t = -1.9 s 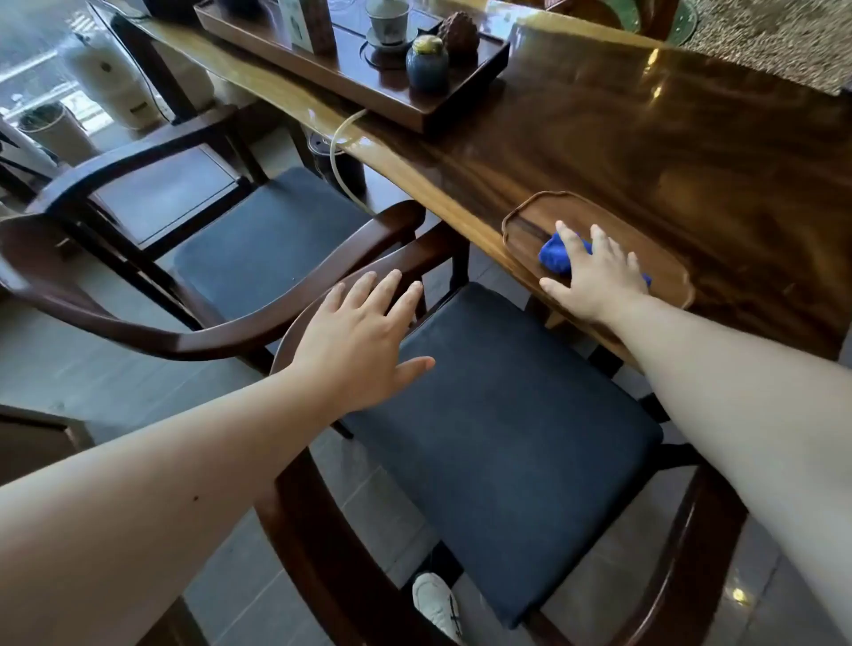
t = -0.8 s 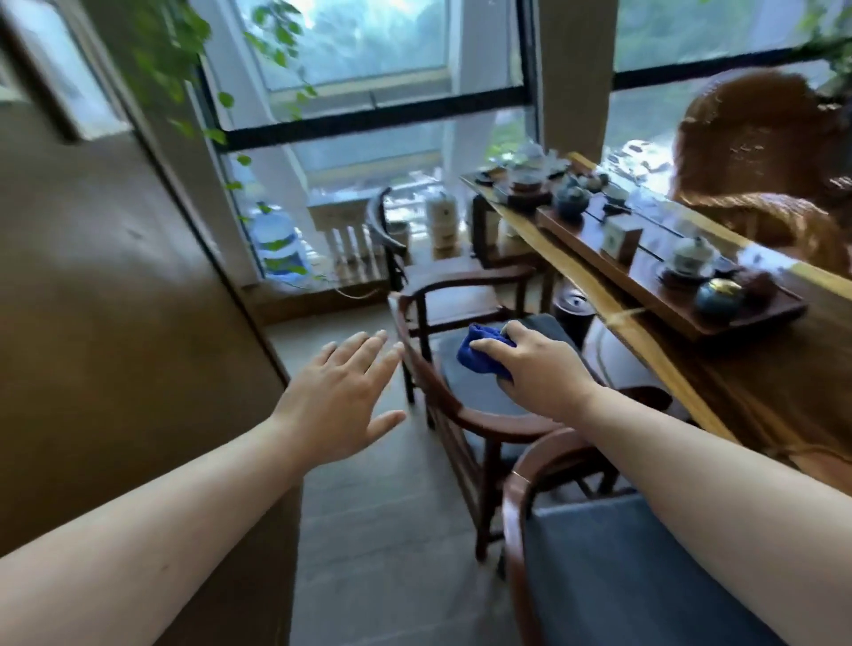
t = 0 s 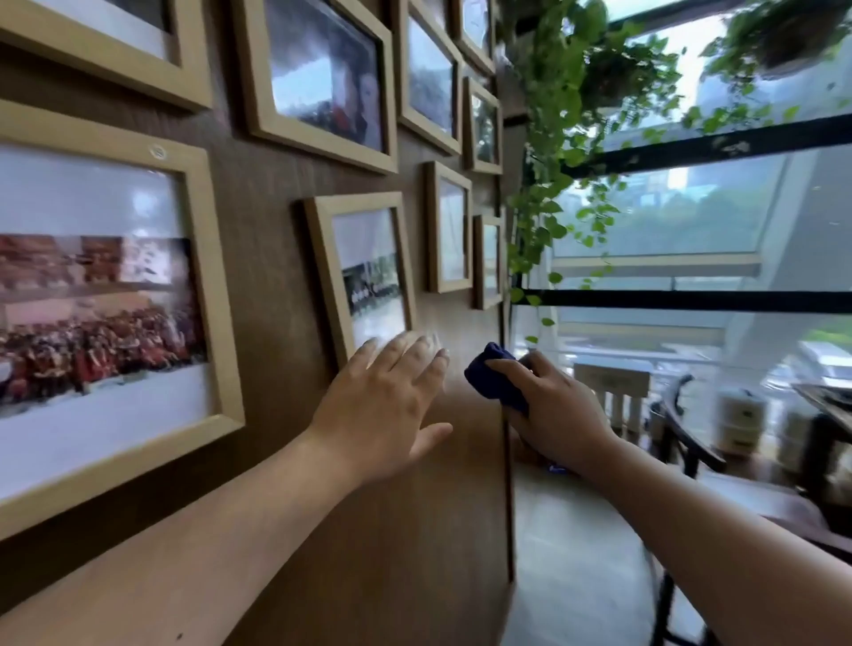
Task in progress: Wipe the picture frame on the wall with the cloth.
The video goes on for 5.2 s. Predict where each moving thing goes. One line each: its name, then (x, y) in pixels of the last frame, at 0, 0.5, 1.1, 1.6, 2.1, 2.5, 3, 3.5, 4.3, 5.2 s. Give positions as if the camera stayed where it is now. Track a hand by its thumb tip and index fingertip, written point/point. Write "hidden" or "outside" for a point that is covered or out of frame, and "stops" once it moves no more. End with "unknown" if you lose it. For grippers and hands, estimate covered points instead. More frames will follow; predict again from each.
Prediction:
blue cloth: (494, 376) (404, 254) (395, 236) (401, 274) (406, 303) (389, 342) (413, 272) (311, 33) (342, 59) (320, 107)
left hand: (451, 427)/(437, 349) (374, 274)/(356, 195) (357, 286)/(341, 187) (357, 286)/(342, 188) (357, 286)/(341, 189) (355, 287)/(341, 189) (367, 270)/(343, 187) (309, 102)/outside (305, 123)/(244, 10) (323, 112)/outside
right hand: (507, 410)/(493, 364) (408, 273)/(404, 231) (399, 254)/(392, 218) (405, 294)/(399, 258) (415, 323)/(403, 293) (402, 364)/(380, 338) (418, 293)/(402, 259) (319, 52)/outside (348, 70)/(349, 19) (336, 141)/(309, 92)

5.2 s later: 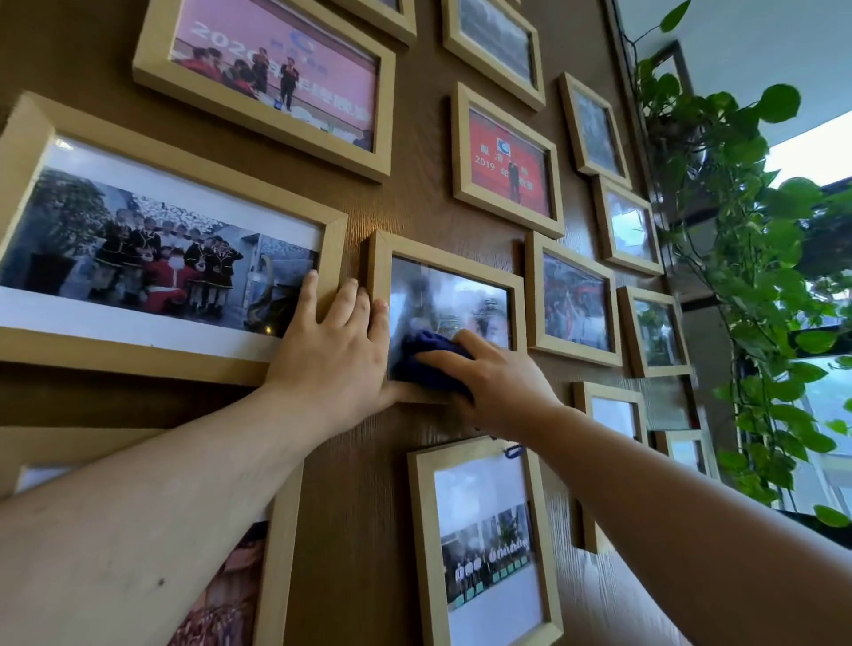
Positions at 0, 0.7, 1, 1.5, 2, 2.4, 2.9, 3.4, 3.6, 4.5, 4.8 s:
blue cloth: (431, 362) (469, 332) (327, 269) (69, 176) (292, 267) (55, 236) (229, 276) (179, 318) (252, 332) (239, 522) (77, 544)
left hand: (422, 379)/(383, 285) (389, 373)/(375, 265) (161, 363)/(166, 237) outside (8, 338)/(9, 197) outside (36, 344)/outside (22, 342)/outside (18, 342)/outside outside/(50, 452) outside/(47, 446)
right hand: (447, 390)/(423, 350) (479, 355)/(465, 315) (336, 302)/(325, 240) (87, 224)/(62, 131) (310, 283)/(299, 230) (66, 279)/(39, 200) (231, 305)/(225, 248) (185, 362)/(158, 300) (274, 364)/(241, 312) (228, 560)/(252, 479) (64, 611)/(76, 508)

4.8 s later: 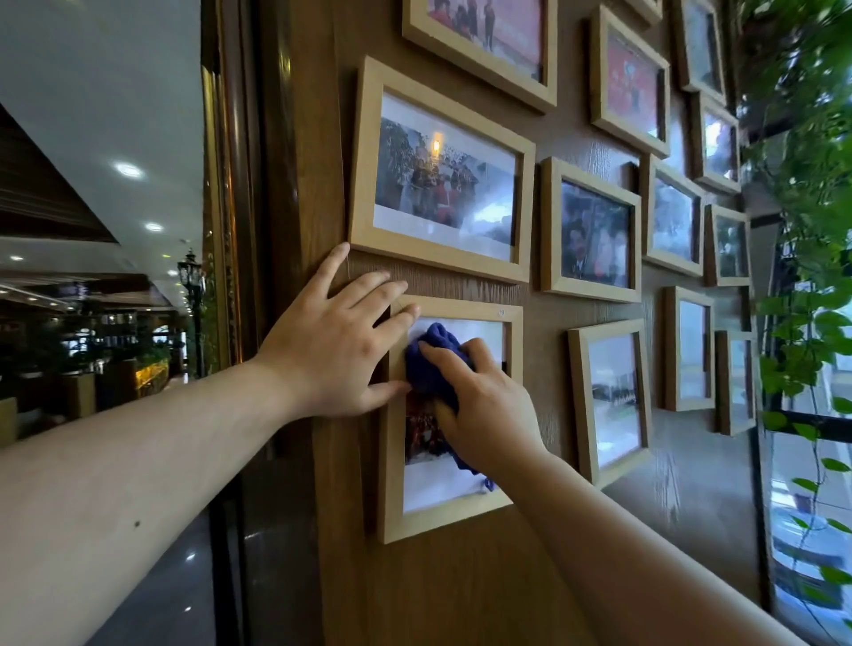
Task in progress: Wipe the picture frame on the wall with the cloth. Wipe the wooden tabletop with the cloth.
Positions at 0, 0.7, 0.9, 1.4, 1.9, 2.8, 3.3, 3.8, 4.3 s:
blue cloth: (433, 362) (469, 376) (475, 390) (488, 424) (488, 438) (515, 461) (543, 401) (677, 393) (821, 430)
left hand: (402, 384)/(401, 308) (406, 385)/(401, 309) (410, 384)/(400, 310) (407, 386)/(399, 310) (406, 385)/(401, 309) (408, 386)/(400, 310) (487, 432)/(470, 364) (631, 435)/(610, 373) (759, 481)/(743, 421)
right hand: (435, 396)/(427, 343) (470, 410)/(461, 359) (472, 422)/(465, 370) (492, 456)/(479, 410) (492, 473)/(473, 430) (532, 487)/(502, 451) (560, 424)/(527, 382) (703, 412)/(664, 378) outside/(810, 418)

